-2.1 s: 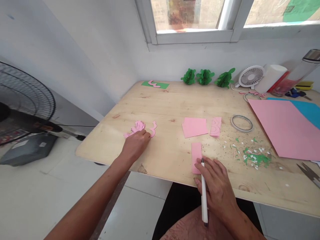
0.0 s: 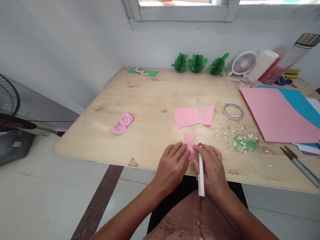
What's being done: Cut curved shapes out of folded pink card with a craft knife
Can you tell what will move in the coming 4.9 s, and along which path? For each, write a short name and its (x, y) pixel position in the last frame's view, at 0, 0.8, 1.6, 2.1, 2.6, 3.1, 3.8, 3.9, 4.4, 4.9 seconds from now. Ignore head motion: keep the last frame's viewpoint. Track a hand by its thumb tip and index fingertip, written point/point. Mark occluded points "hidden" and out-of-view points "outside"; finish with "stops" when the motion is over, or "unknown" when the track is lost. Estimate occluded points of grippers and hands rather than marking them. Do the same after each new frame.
white pen: (201, 171) (213, 138) (193, 144) (198, 148) (208, 156) (215, 163) (215, 164) (215, 164) (214, 163) (213, 165)
folded pink card: (190, 148) (190, 148) (188, 146) (189, 149) (191, 154) (197, 157) stops
wavy pink paper template: (190, 146) (189, 146) (187, 143) (190, 149) (191, 154) (196, 158) stops
left hand: (187, 159)/(191, 152) (187, 160)/(191, 153) (186, 160)/(191, 151) (185, 154)/(184, 143) (192, 153)/(190, 161) (198, 155)/(195, 164) (199, 157)/(197, 163) (199, 157)/(197, 163) (196, 158)/(198, 165) (199, 159)/(195, 165)
right hand: (195, 159)/(192, 147) (197, 130)/(196, 124) (188, 139)/(187, 129) (190, 143)/(193, 130) (193, 143)/(197, 134) (195, 148)/(200, 139) (197, 148)/(202, 139) stops

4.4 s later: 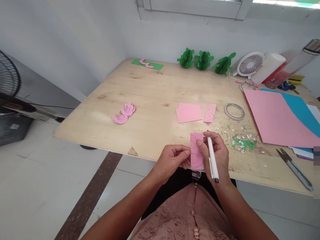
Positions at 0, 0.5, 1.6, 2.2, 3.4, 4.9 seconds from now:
right hand: (196, 142)/(203, 135) (196, 143)/(202, 137) (195, 147)/(202, 139) (193, 148)/(201, 138) (193, 146)/(201, 138) (195, 145)/(201, 139)

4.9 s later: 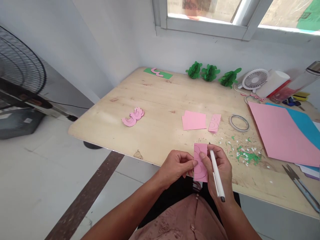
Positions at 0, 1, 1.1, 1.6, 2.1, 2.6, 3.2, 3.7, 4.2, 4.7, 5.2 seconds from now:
white pen: (217, 174) (217, 173) (218, 173) (219, 171) (204, 168) (198, 163) (195, 162) (194, 162) (196, 170) stops
folded pink card: (201, 163) (199, 160) (200, 159) (199, 159) (194, 156) (193, 154) (191, 151) (192, 152) stops
wavy pink paper template: (200, 163) (199, 161) (200, 160) (199, 160) (194, 157) (193, 154) stops
left hand: (203, 161)/(196, 170) (201, 161)/(195, 168) (198, 161)/(196, 166) (183, 158)/(188, 156) (179, 158)/(185, 158) (183, 156)/(190, 155) (184, 156)/(191, 157) (185, 159)/(191, 160) (186, 159)/(191, 160) (183, 156)/(191, 155) (183, 156)/(190, 152)
right hand: (200, 153)/(206, 148) (199, 154)/(205, 147) (199, 154)/(206, 147) (199, 153)/(205, 146) (194, 152)/(198, 147) (195, 149)/(195, 145) (194, 149)/(192, 145) (194, 149)/(192, 146) (195, 156)/(189, 150) stops

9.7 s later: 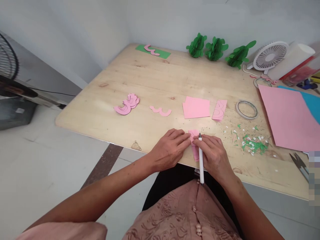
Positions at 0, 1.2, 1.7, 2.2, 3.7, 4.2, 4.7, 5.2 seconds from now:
white pen: (201, 159) (203, 160) (203, 159) (203, 160) (221, 132) (212, 129) stops
left hand: (184, 148)/(193, 142) (185, 151)/(192, 144) (193, 152)/(192, 144) stops
right hand: (200, 147)/(191, 142) (202, 147)/(192, 143) (201, 148)/(192, 144) (200, 147)/(192, 144) (200, 130)/(199, 130) (193, 129)/(194, 131) stops

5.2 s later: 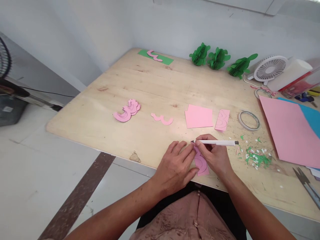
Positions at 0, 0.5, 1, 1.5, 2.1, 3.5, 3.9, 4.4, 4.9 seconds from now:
white pen: (215, 142) (216, 143) (217, 144) (220, 148) (222, 153) (228, 159) (228, 163) (228, 167) (228, 166)
right hand: (197, 142)/(196, 143) (197, 142)/(197, 143) (198, 143)/(197, 144) (201, 146)/(200, 146) (202, 149)/(201, 148) (207, 154)/(205, 153) (207, 156)/(206, 157) (207, 159)/(205, 160) (207, 160)/(205, 160)

